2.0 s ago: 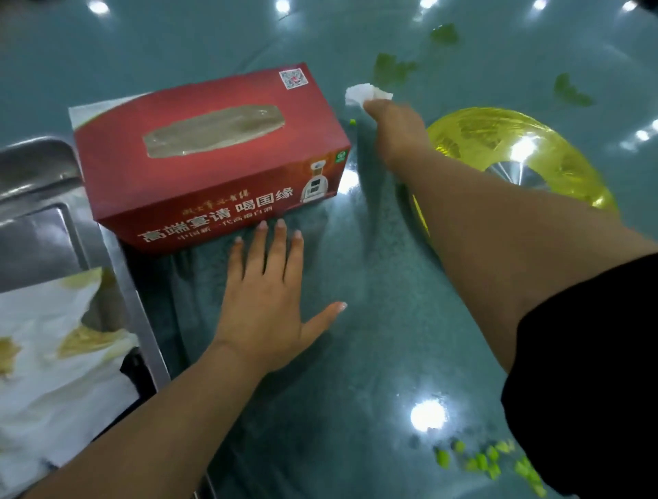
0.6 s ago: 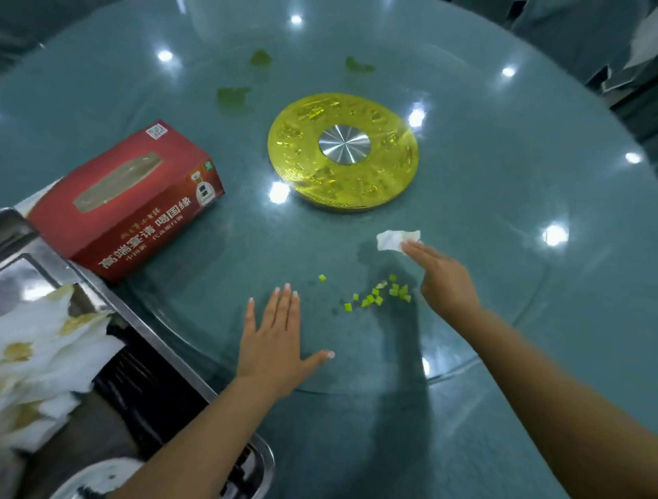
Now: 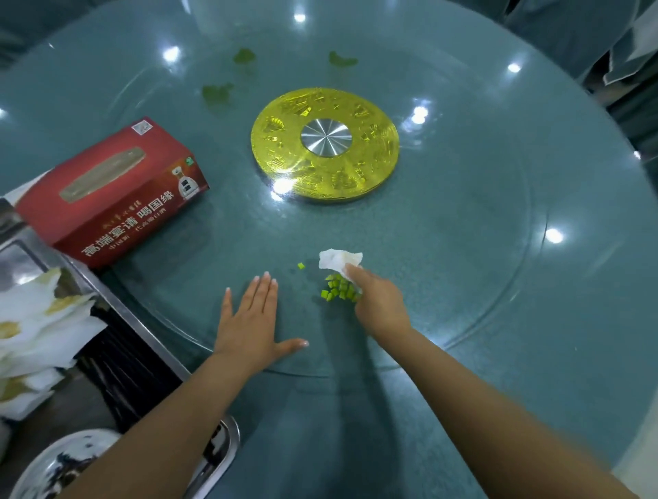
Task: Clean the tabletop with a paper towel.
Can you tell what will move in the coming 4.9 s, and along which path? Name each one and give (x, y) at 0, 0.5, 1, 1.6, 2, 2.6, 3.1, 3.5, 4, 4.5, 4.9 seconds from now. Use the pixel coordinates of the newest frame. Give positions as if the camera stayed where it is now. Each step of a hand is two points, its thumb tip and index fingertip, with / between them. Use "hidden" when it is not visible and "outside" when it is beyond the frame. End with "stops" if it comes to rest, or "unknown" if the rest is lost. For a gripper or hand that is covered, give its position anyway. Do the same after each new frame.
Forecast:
red tissue box: (111, 193) (111, 193) (111, 193) (111, 193) (111, 193) (111, 193) (135, 171) (155, 175) (182, 187) (190, 193) (190, 193)
crumpled white paper towel: (340, 261) (289, 246) (335, 240) (342, 265) (320, 269) (327, 265) stops
chopped green vegetable bits: (340, 289) (335, 289) (335, 289) (333, 290) stops
left hand: (311, 338)/(270, 275) (304, 335)/(266, 274) (301, 336)/(264, 273) (301, 334)/(268, 273) (211, 285)/(177, 238) (97, 259)/(46, 213) (106, 261)/(80, 200) (84, 254)/(83, 195) (113, 262)/(103, 204) (49, 399)/(28, 339) outside/(9, 478)
right hand: (369, 298)/(343, 263) (326, 261)/(287, 249) (379, 260)/(340, 240) (377, 299)/(343, 270) (335, 268)/(310, 242) (225, 203)/(212, 167) (197, 179)/(190, 132) (208, 165)/(203, 157) (243, 184)/(241, 169) (136, 304)/(117, 259) (102, 465)/(79, 424)

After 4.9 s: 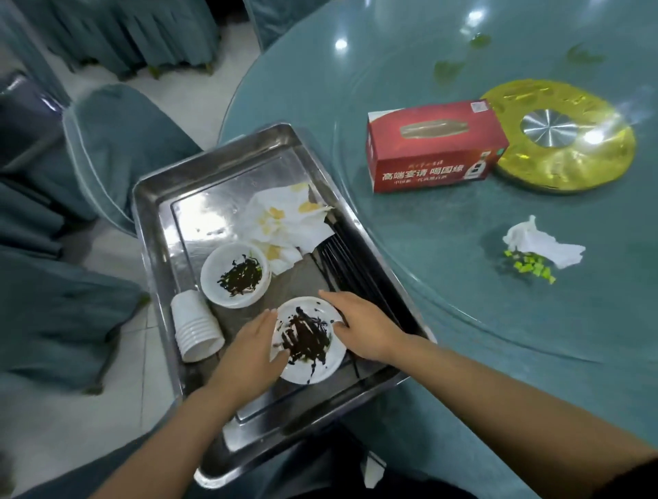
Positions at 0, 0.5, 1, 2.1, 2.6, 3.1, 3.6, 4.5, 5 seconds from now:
crumpled white paper towel: (541, 243) (541, 243) (541, 243) (541, 243) (541, 243) (541, 243) (541, 243) (523, 256) (491, 250)
chopped green vegetable bits: (531, 265) (531, 265) (531, 265) (531, 265) (531, 265) (531, 265) (531, 265) (535, 275) (540, 292)
small white plate with dark sauce: (306, 340) (306, 340) (304, 340) (442, 314) (507, 397) (501, 364) (504, 357) stops
left hand: (289, 347)/(276, 305) (288, 362)/(269, 318) (285, 364)/(275, 329) (424, 340)/(411, 293) (496, 429)/(479, 379) (495, 391)/(470, 345) (512, 345)/(492, 291) (497, 317)/(459, 256) (498, 316)/(457, 256)
right hand: (336, 322)/(322, 289) (338, 346)/(330, 312) (313, 367)/(321, 321) (473, 345)/(473, 302) (538, 437)/(543, 384) (533, 419)/(536, 361) (592, 332)/(581, 307) (558, 280)/(520, 253) (529, 272)/(493, 259)

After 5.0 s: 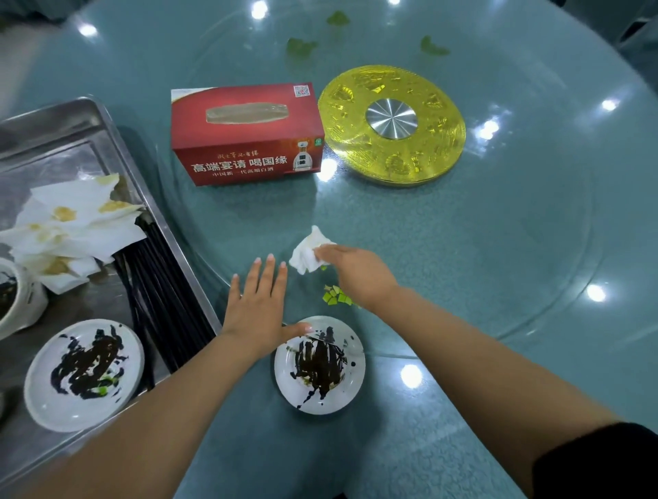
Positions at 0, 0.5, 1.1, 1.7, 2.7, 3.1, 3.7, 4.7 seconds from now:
crumpled white paper towel: (311, 251) (335, 256) (339, 281) (304, 252) (338, 279) (338, 280) (323, 306) (358, 310)
chopped green vegetable bits: (336, 295) (336, 295) (327, 304) (318, 302) (337, 310) (341, 314) (323, 348) (323, 357)
left hand: (315, 322)/(281, 258) (313, 323)/(280, 259) (310, 322)/(278, 258) (295, 319)/(270, 252) (309, 352)/(288, 265) (315, 355)/(291, 268) (306, 360)/(289, 268) (327, 394)/(290, 331)
right hand: (347, 273)/(316, 260) (371, 280)/(339, 263) (355, 323)/(340, 292) (329, 277)/(311, 255) (358, 315)/(340, 299) (361, 308)/(339, 275) (359, 337)/(332, 298) (384, 343)/(360, 303)

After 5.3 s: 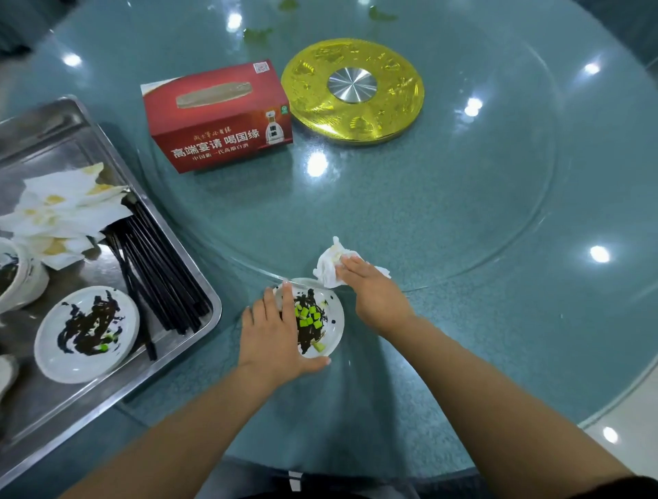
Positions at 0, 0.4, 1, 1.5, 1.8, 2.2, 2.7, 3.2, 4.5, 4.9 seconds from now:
red tissue box: (218, 114) (218, 114) (218, 114) (218, 114) (218, 114) (218, 114) (218, 114) (218, 114) (229, 118) (246, 139)
crumpled white paper towel: (338, 264) (308, 280) (134, 287) (64, 241) (43, 224) (47, 233) (67, 233) stops
chopped green vegetable bits: (309, 315) (281, 342) (84, 326) (92, 324) (97, 323) (97, 323) (97, 323) (97, 323) hidden hidden
small white plate with dark sauce: (304, 319) (279, 345) (92, 329) (105, 329) (108, 325) (108, 325) (108, 325) (108, 325) (108, 325) hidden
glass turntable with gold hub: (353, 85) (353, 85) (353, 85) (353, 85) (353, 85) (353, 85) (353, 85) (353, 85) (337, 73) (334, 71)
left hand: (336, 355)/(279, 286) (302, 396)/(250, 308) (113, 360)/(36, 310) (114, 357)/(43, 306) (113, 354)/(43, 302) (88, 351)/(44, 304) (105, 271)/(81, 221) (132, 204)/(110, 159) (197, 147)/(158, 76) (218, 162)/(178, 106)
right hand: (363, 285)/(336, 258) (347, 291)/(316, 275) (185, 280)/(153, 271) (110, 236)/(88, 222) (78, 220)/(58, 203) (84, 237)/(60, 219) (200, 143)/(189, 103) (238, 141)/(223, 106) (182, 113)/(225, 140) (208, 136)/(239, 153)

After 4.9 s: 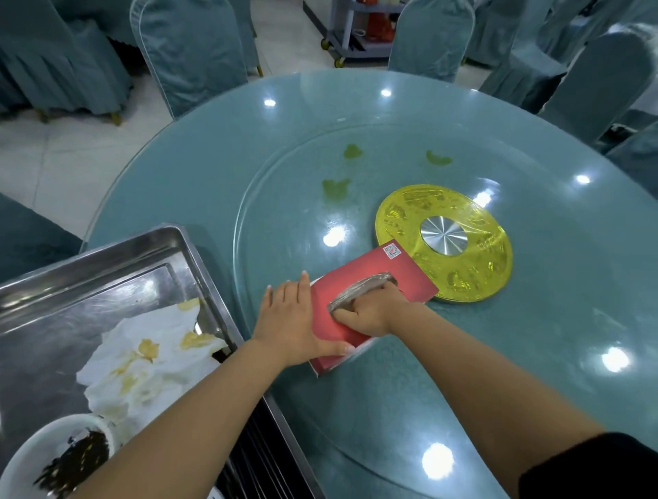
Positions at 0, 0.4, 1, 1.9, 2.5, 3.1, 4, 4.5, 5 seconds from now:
red tissue box: (362, 302) (384, 321) (405, 335) (403, 343) (402, 342) (399, 342) (419, 352) (461, 364) (511, 365)
white paper towel sheet: hidden hidden (418, 325) (423, 333) (411, 337) (418, 333) (491, 387) (612, 425) outside
glass turntable with gold hub: (443, 236) (447, 237) (465, 244) (480, 246) (480, 246) (480, 246) (487, 257) (501, 263) (500, 267)
left hand: (353, 349)/(303, 269) (389, 377)/(324, 293) (416, 391)/(383, 309) (398, 332)/(401, 336) (392, 346)/(392, 345) (403, 353)/(382, 314) (440, 412)/(391, 339) (516, 452)/(455, 371) (558, 487)/(521, 396)
right hand: (334, 307)/(351, 314) (364, 326)/(385, 341) (416, 368)/(413, 355) (425, 347)/(421, 316) (442, 334)/(425, 313) (438, 309)/(436, 315) (556, 440)/(548, 432) outside outside

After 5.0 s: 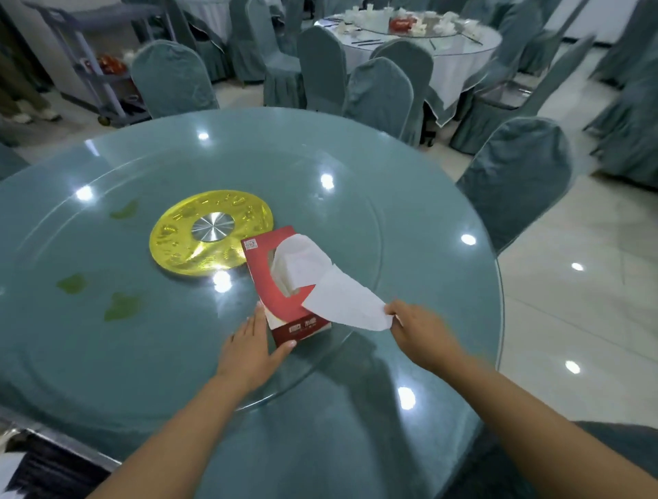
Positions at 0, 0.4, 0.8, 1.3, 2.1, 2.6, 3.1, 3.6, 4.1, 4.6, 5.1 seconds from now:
red tissue box: (288, 285) (317, 204) stops
white paper towel sheet: (347, 301) (348, 325) (327, 312) (295, 313) (274, 299) (251, 276) (248, 314) (225, 279) (230, 303) (257, 304) (279, 280)
left hand: (294, 338)/(258, 300) (245, 394)/(221, 358) (275, 389)/(257, 355) (254, 380)/(230, 363) (211, 385)/(189, 364) (221, 385)/(198, 360) (232, 379)/(207, 360) (160, 356)/(129, 347) (180, 365)/(141, 349) (181, 367)/(153, 344) (218, 371)/(187, 345)
right hand: (392, 316)/(388, 311) (338, 349)/(337, 327) (303, 334)/(304, 320) (293, 337)/(276, 317) (262, 335)/(265, 318) (233, 311)/(244, 279) (246, 360)/(246, 326) (213, 313)/(218, 275) (221, 345)/(225, 310) (253, 350)/(251, 312) (258, 314)/(270, 281)

